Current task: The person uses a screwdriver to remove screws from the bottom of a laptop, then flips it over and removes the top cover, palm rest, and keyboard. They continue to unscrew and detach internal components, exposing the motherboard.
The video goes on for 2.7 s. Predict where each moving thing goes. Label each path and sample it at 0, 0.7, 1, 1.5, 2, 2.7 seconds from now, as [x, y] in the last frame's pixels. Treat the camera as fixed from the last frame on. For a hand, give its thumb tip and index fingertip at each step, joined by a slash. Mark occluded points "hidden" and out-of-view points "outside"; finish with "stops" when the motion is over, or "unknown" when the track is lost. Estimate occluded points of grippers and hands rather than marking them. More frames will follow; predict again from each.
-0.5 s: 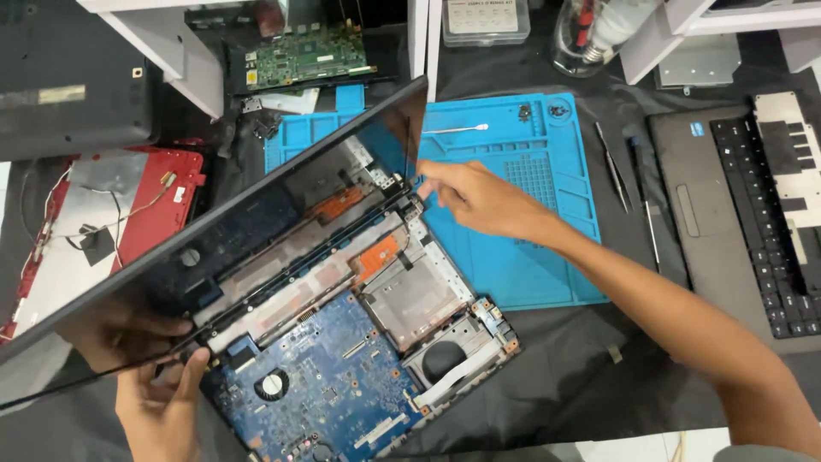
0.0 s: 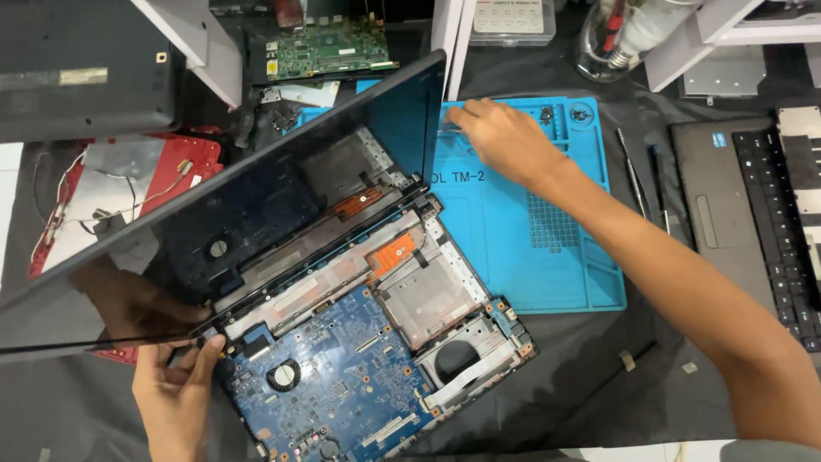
open laptop with exposed blue motherboard: [327, 276] [327, 271] [327, 277] [346, 254] [441, 190] [456, 189]
thin silver pry tool: [470, 127] [478, 125] [508, 132] [495, 173] [623, 154] [618, 154]
left hand: [217, 341]/[187, 323] [214, 336]/[189, 326] [221, 340]/[193, 326] [230, 299]/[206, 301] [314, 173]/[294, 143] [339, 175]/[317, 145]
right hand: [471, 134]/[454, 119] [477, 141]/[475, 125] [475, 176]/[483, 175] [468, 203]/[468, 191] [577, 173]/[578, 165] [586, 179]/[586, 173]

